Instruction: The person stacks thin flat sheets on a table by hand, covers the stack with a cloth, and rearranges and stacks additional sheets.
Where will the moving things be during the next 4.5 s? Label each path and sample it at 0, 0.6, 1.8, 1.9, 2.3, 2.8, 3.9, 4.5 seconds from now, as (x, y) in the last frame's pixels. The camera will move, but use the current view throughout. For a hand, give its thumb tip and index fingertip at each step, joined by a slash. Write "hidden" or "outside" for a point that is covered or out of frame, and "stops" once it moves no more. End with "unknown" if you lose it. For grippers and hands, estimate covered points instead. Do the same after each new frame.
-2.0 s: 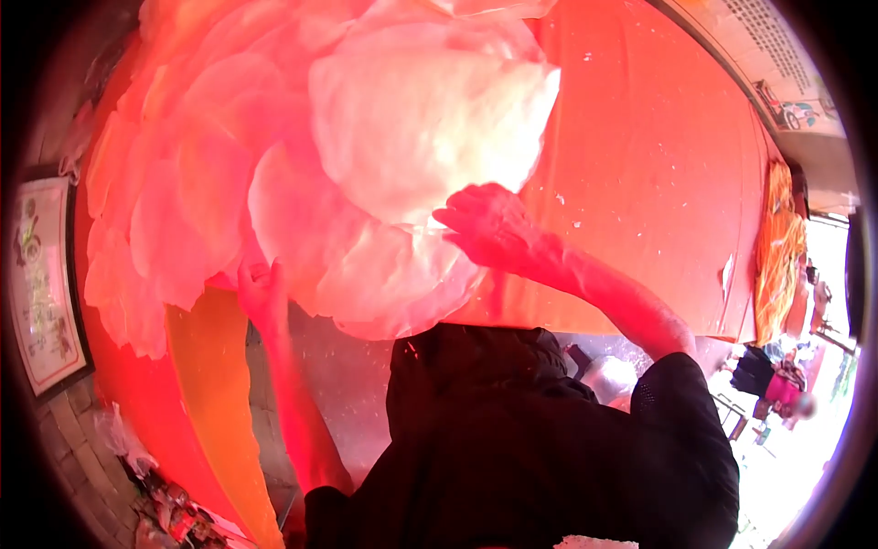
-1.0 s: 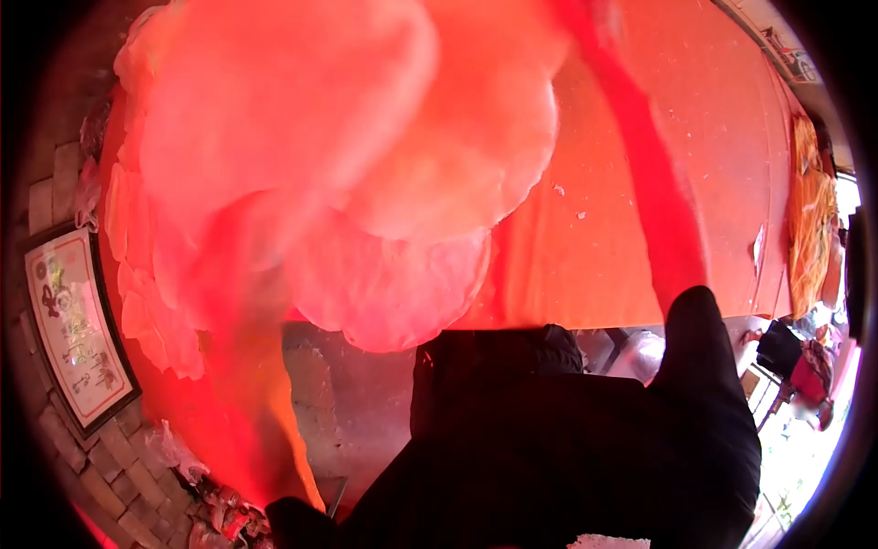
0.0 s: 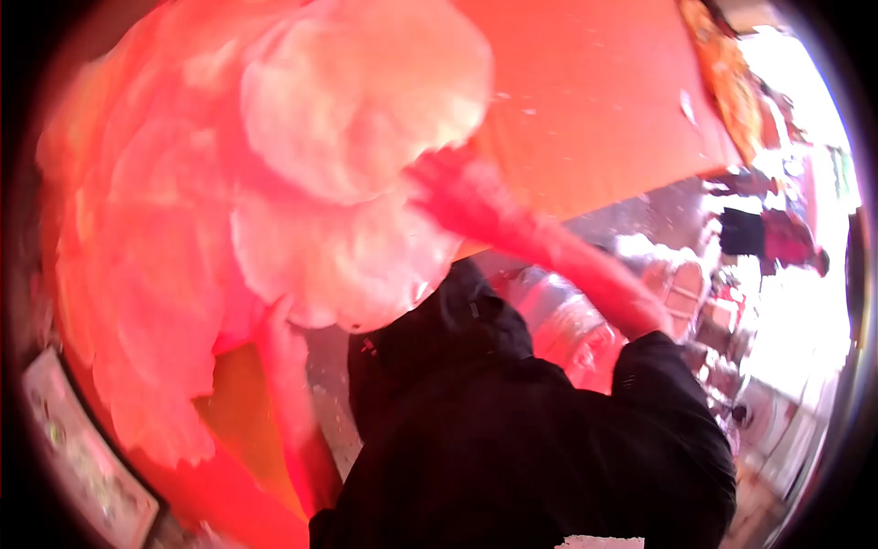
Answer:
thin round white sheet: (343, 258) (369, 287) (448, 170) stops
thin round white sheet: hidden hidden (209, 233) (214, 240) (214, 222) outside (369, 55) (369, 55)
left hand: (283, 297)/(279, 281) (180, 281)/(181, 247) (168, 211)/(161, 185) (166, 211)/(167, 182) (138, 236)/(143, 226) unknown
right hand: (428, 204)/(419, 177) (351, 353)/(364, 342) (513, 122)/(527, 104) (509, 127)/(520, 107) (515, 127)/(525, 107) (524, 130)/(530, 114) (525, 155)/(540, 144) (529, 156)/(533, 149)

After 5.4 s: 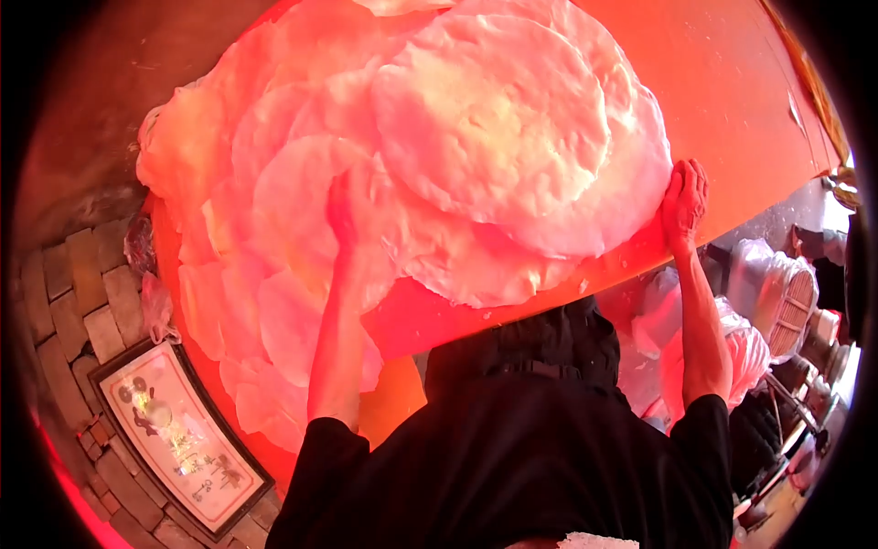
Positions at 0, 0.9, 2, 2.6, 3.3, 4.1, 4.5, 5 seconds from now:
thin round white sheet: (327, 220) (503, 112) hidden hidden hidden hidden hidden hidden
thin round white sheet: hidden (302, 178) (561, 123) (561, 123) (561, 123) (561, 123) hidden hidden
thin round white sheet: hidden hidden (328, 214) (332, 226) (233, 71) (485, 104) (489, 153) (489, 153)
left hand: (397, 187)/(387, 177) (316, 106)/(322, 98) (329, 147)/(325, 125) (329, 164)/(333, 140) (438, 149)/(436, 134) (463, 169)/(481, 151) (450, 249)/(448, 216) (296, 198)/(289, 200)
right hand: (680, 172)/(685, 161) (690, 184)/(700, 176) (692, 183)/(701, 176) (695, 183)/(704, 175) (695, 186)/(704, 179) (685, 175)/(691, 167) (679, 174)/(681, 165) (679, 173)/(680, 161)

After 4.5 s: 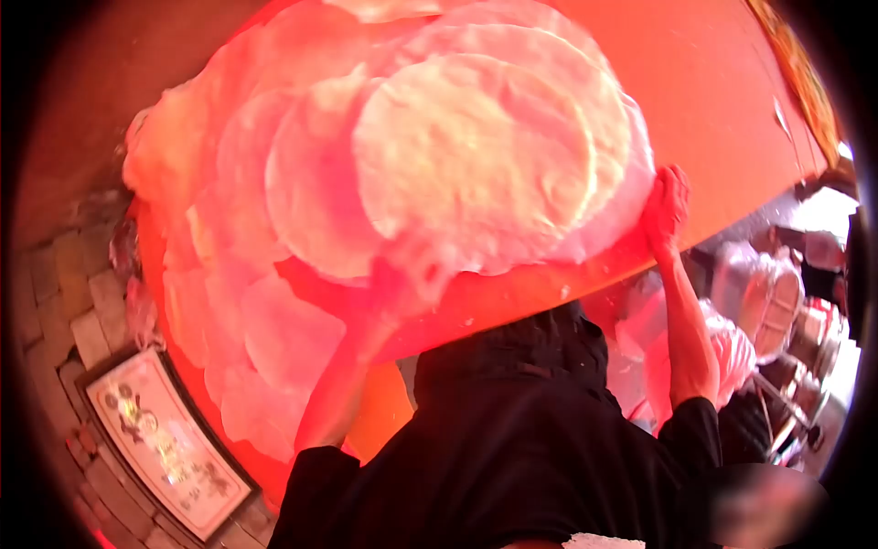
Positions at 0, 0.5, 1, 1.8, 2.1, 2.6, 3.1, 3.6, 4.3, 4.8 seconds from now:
thin round white sheet: (384, 8) (384, 8) (384, 8) (384, 8) (384, 8) (384, 8) (384, 8) outside outside (534, 157)
thin round white sheet: (318, 178) (328, 184) (200, 139) (488, 165) (488, 165) (488, 165) hidden hidden hidden hidden
thin round white sheet: hidden hidden hidden (275, 160) (273, 155) (279, 61) (519, 101) (519, 101) (519, 101) hidden
left hand: (433, 257)/(431, 224) (281, 204)/(274, 207) (150, 91)/(151, 54) (332, 172)/(320, 158) (286, 175)/(282, 175) (104, 50)/(126, 24) (396, 104)/(391, 90) (419, 13)/(415, 4) outside (415, 32)/(413, 23)

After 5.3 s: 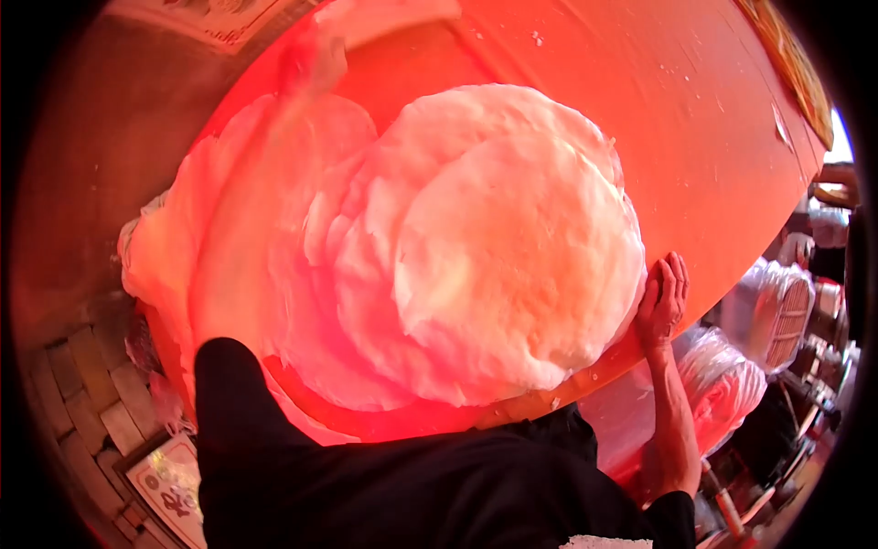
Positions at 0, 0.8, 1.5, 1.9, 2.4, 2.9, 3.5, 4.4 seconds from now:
thin round white sheet: (384, 19) (503, 251) (503, 251) (503, 251) (503, 251) hidden hidden hidden
thin round white sheet: (313, 144) (313, 144) (313, 144) (241, 167) (153, 232) (447, 310) (390, 370) (398, 302)
left hand: (339, 40)/(336, 39) (302, 244)/(289, 235) (324, 152)/(315, 130) (303, 145)/(296, 140) (67, 189)/(63, 164) (306, 396)/(297, 381) (269, 325)/(260, 315) (308, 393)/(291, 383)
right hand: (661, 280)/(665, 260) (656, 283)/(664, 264) (657, 281)/(662, 264) (659, 283)/(664, 266) (657, 278)/(662, 264) (638, 389)/(638, 369) (415, 464)/(410, 456) (368, 360)/(338, 323)

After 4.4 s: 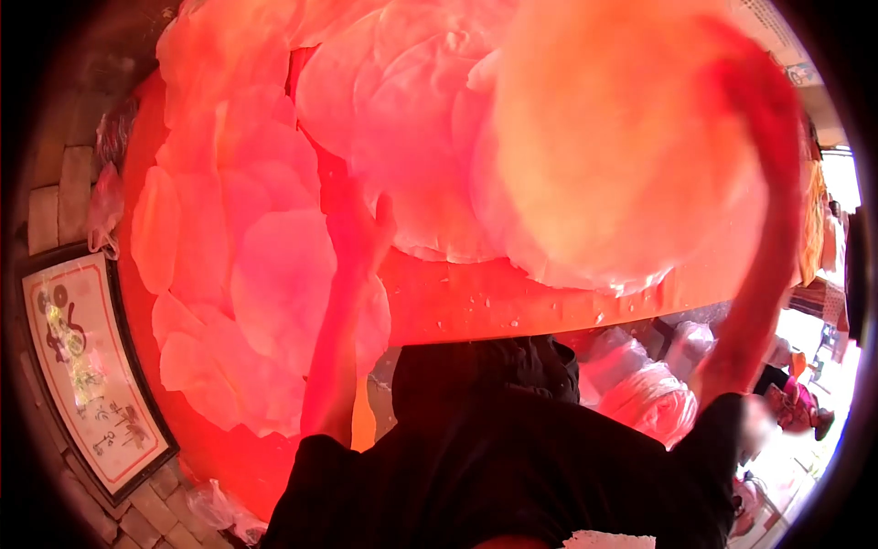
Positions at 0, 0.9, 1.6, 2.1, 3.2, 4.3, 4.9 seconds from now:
thin round white sheet: (617, 130) (653, 122) (653, 122) (653, 122) hidden hidden hidden
bunch of thin round sheets: (418, 165) (424, 166) (438, 139) hidden (552, 198) (491, 191) (491, 191)
thin round white sheet: hidden hidden hidden (450, 70) (450, 70) (450, 70) outside
left hand: (384, 196)/(371, 175) (369, 173)/(343, 163) (381, 135)/(348, 112) unknown
right hand: (657, 127)/(649, 97) (493, 57)/(472, 27) (538, 54)/(527, 20) unknown

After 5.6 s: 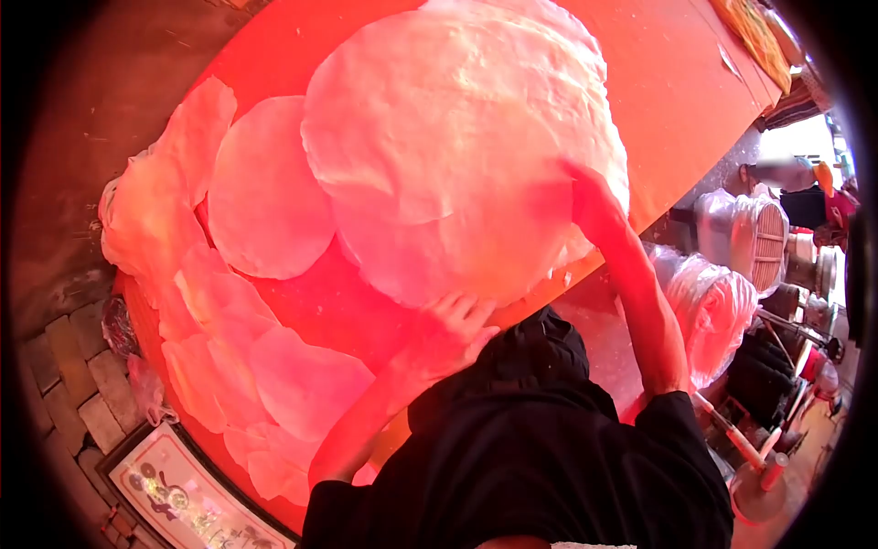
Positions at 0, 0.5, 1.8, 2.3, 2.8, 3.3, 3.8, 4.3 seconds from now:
thin round white sheet: (432, 137) (415, 104) (450, 122) (454, 128) (454, 128) (454, 128) hidden hidden
thin round white sheet: (269, 188) (269, 188) (269, 188) (269, 188) (252, 164) (241, 96) (456, 165) (463, 163)
thin round white sheet: (473, 240) (521, 204) hidden (536, 18) outside (567, 13) hidden hidden
left hand: (492, 318)/(492, 290) (423, 194)/(418, 174) (315, 184)/(319, 176) (321, 253)/(303, 235) (204, 239)/(202, 241) (291, 190)/(272, 160) (419, 239)/(445, 237) (444, 230)/(454, 225)
right hand: (561, 157)/(543, 167) (573, 211)/(559, 172) (619, 72)/(615, 77) (595, 10)/(600, 12) outside outside (469, 282)/(470, 259) (474, 244)/(480, 215)

